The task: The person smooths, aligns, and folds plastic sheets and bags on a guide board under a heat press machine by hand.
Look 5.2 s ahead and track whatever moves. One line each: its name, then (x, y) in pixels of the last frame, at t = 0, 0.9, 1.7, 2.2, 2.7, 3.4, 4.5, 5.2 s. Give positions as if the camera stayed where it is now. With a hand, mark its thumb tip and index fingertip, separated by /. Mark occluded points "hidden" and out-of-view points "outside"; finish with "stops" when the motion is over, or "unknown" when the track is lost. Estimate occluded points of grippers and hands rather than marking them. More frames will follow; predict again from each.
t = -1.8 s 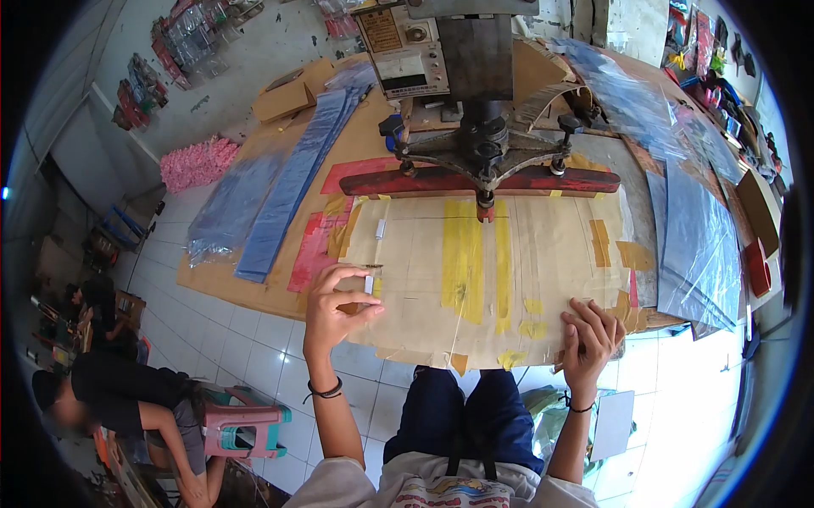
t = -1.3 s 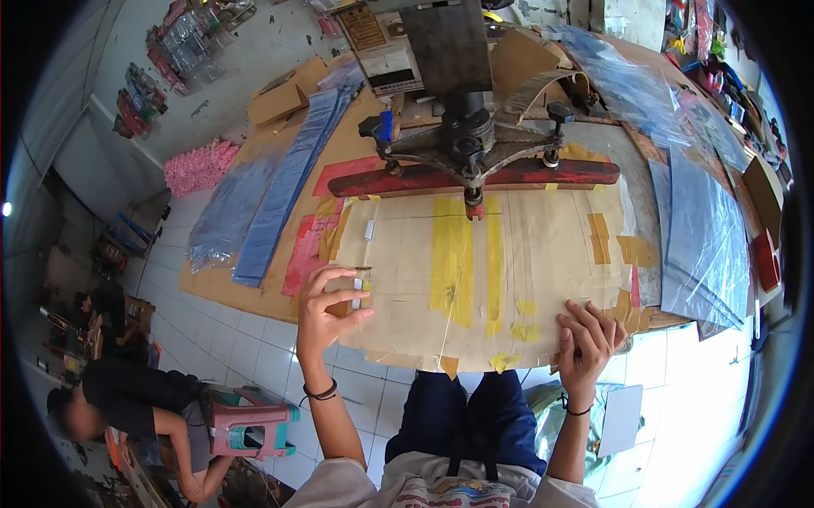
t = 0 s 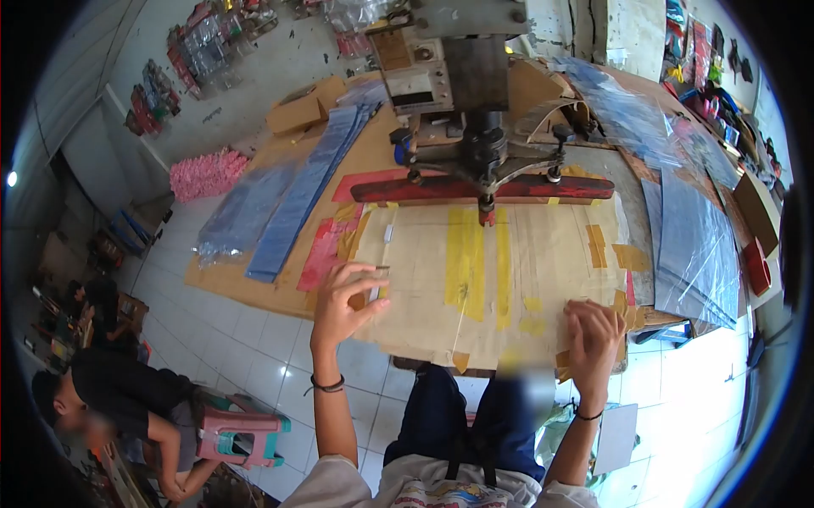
clear plastic bag: (478, 282) (461, 308) (488, 308) (481, 312) (487, 327) (487, 309) (482, 277) (479, 279)
left hand: (388, 303)/(384, 282) (389, 307)/(391, 282) (469, 294)/(467, 274) (436, 299)/(426, 265) (436, 297)/(433, 264) (447, 275)/(429, 242) (437, 228)/(412, 199) (429, 228)/(406, 199)
right hand: (573, 321)/(572, 312) (533, 328)/(539, 320) (554, 297)/(561, 285) (548, 306)/(563, 267) (567, 305)/(569, 278) (537, 287)/(548, 257) (518, 221)/(525, 200) (527, 222)/(537, 205)

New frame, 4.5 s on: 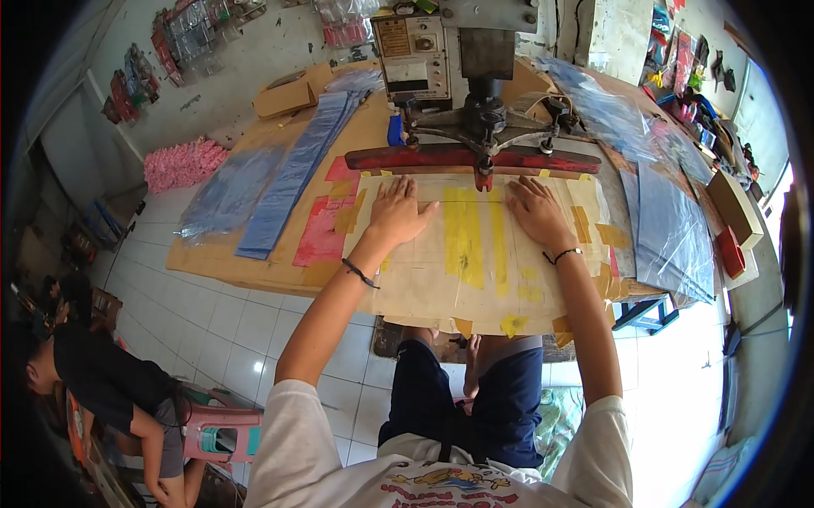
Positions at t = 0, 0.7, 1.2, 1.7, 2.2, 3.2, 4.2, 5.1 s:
left hand: (434, 204)/(408, 177) (426, 204)/(402, 177) (401, 201)/(394, 185) (396, 225)/(393, 196) (389, 269)/(391, 240) (385, 273)/(391, 257) stops
right hand: (510, 199)/(515, 182) (519, 200)/(526, 186) (516, 203)/(523, 187) (513, 207)/(519, 188) (571, 247)/(568, 235) (571, 248)/(568, 239) (574, 247)/(571, 240) (581, 244)/(578, 242)

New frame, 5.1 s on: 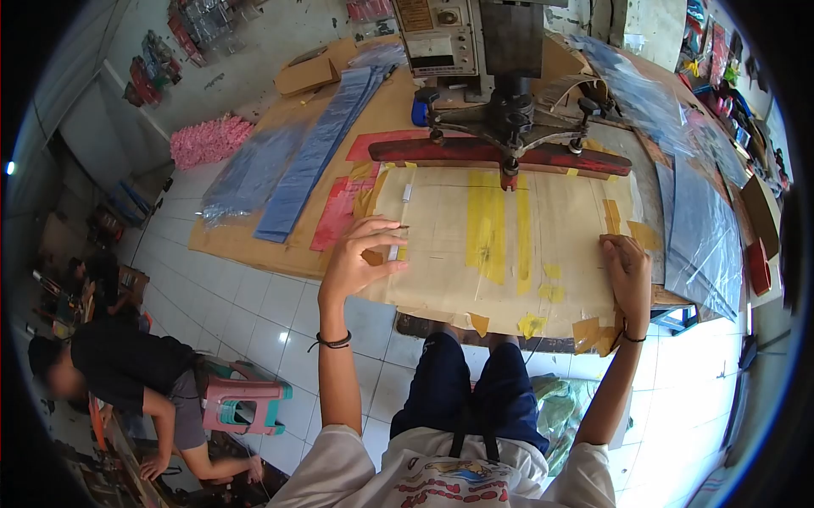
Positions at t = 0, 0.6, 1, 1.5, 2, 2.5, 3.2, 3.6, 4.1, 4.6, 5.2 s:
clear plastic bag: (497, 246) (500, 246) (500, 246) (501, 246) (502, 247) (501, 248) (499, 250) (497, 251) (492, 271) (495, 265) (510, 274)
left hand: (403, 265)/(403, 245) (402, 265)/(401, 239) (403, 266)/(402, 240) (406, 266)/(404, 239) (405, 264)/(404, 241) (408, 264)/(404, 240) (407, 264)/(402, 244) (405, 261)/(402, 242) (401, 259)/(401, 240) (406, 264)/(407, 249) (530, 242)/(539, 220)
right hand: (610, 245)/(607, 242) (610, 245)/(608, 242) (610, 245)/(608, 241) (611, 245)/(609, 240) (614, 245)/(611, 241) (612, 246)/(610, 242) (511, 246)/(518, 216) (530, 242)/(530, 215) (548, 306)/(548, 276) (564, 248)/(574, 225) (582, 233)/(585, 215)

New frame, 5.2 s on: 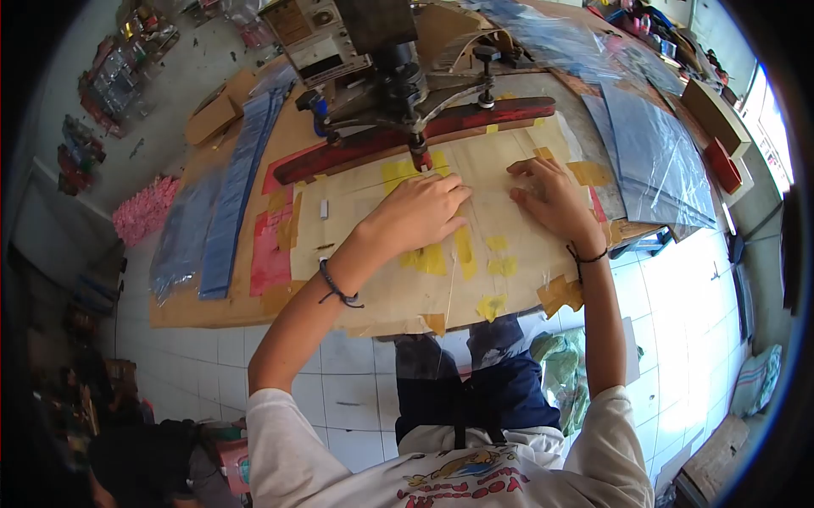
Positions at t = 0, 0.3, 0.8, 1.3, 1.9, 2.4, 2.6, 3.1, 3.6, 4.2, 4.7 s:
clear plastic bag: (452, 260) (448, 252) (443, 252) (443, 250) (462, 246) (441, 242) (438, 243) (438, 240) (450, 242) (459, 249) (488, 220)
left hand: (462, 220)/(465, 194) (470, 205)/(470, 193) (464, 201)/(466, 193) (441, 212)/(438, 198) (425, 201)/(416, 196) (358, 197)/(351, 206) (350, 200)/(338, 212) (341, 215)/(331, 225) (354, 230)/(369, 227) (439, 242)/(458, 222) (392, 222)/(388, 232)
right hand: (518, 192)/(515, 172) (521, 178)/(516, 174) (504, 201)/(506, 182) (506, 215)/(510, 193) (528, 174)/(532, 175) (549, 159)/(545, 155) (552, 160)/(547, 154) (548, 160)/(539, 156) (544, 161)/(537, 154) (542, 164)/(533, 153) (548, 156)/(545, 144)

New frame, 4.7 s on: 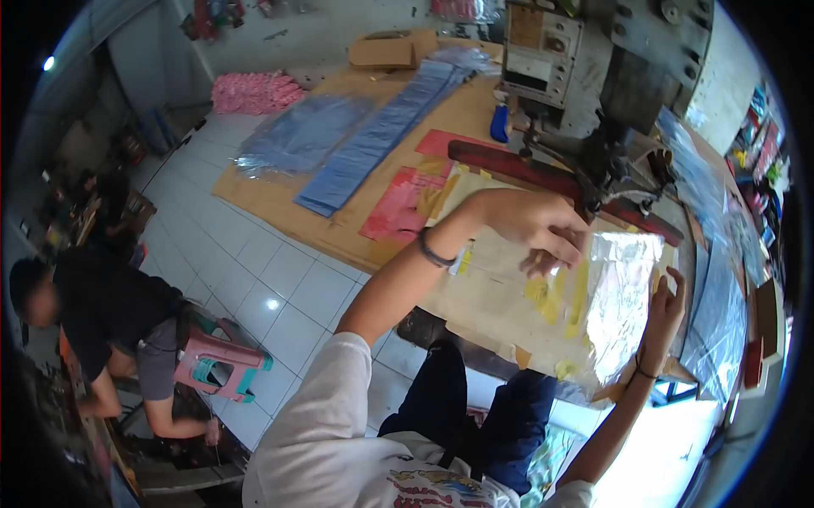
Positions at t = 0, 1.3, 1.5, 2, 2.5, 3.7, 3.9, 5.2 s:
clear plastic bag: (610, 302) (618, 315) (635, 333) (711, 337) (726, 335) (720, 324) stops
clear plastic sheet: hidden (300, 131) (300, 131) (311, 134) (380, 168) (565, 361) (574, 357) (549, 292)
left hand: (578, 265)/(562, 268) (313, 158)/(306, 149) (309, 152)/(295, 146) (292, 144)/(283, 140) (415, 219)/(419, 213) (488, 398)/(489, 403) (483, 389)/(476, 391) (463, 291)/(456, 286)
right hand: (663, 279)/(665, 269) (646, 286)/(647, 276) (653, 300)/(655, 289) (698, 316)/(705, 312) (702, 320)/(701, 320) (589, 423)/(592, 422) (611, 418)/(610, 415) (610, 339)/(612, 321)

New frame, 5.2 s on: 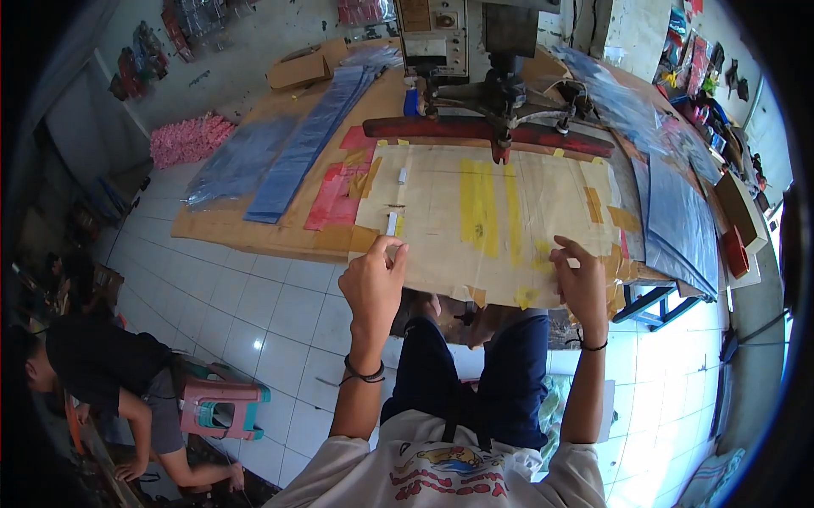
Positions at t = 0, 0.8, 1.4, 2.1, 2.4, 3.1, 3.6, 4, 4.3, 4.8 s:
left hand: (402, 249)/(395, 247) (432, 192)/(415, 165) (434, 191)/(428, 163) (432, 179)/(416, 154) (431, 177)/(417, 151) (428, 174)/(419, 157) (424, 176)/(415, 156) (399, 164)/(401, 161) (396, 168)/(401, 165) (405, 195)/(400, 166)
right hand: (558, 257)/(555, 241) (534, 212)/(536, 187) (530, 199)/(530, 176) (535, 186)/(538, 169) (532, 186)/(540, 167) (541, 185)/(541, 175) (541, 182)/(539, 171) (552, 180)/(551, 177) (544, 182)/(545, 176) (558, 176)/(554, 177)

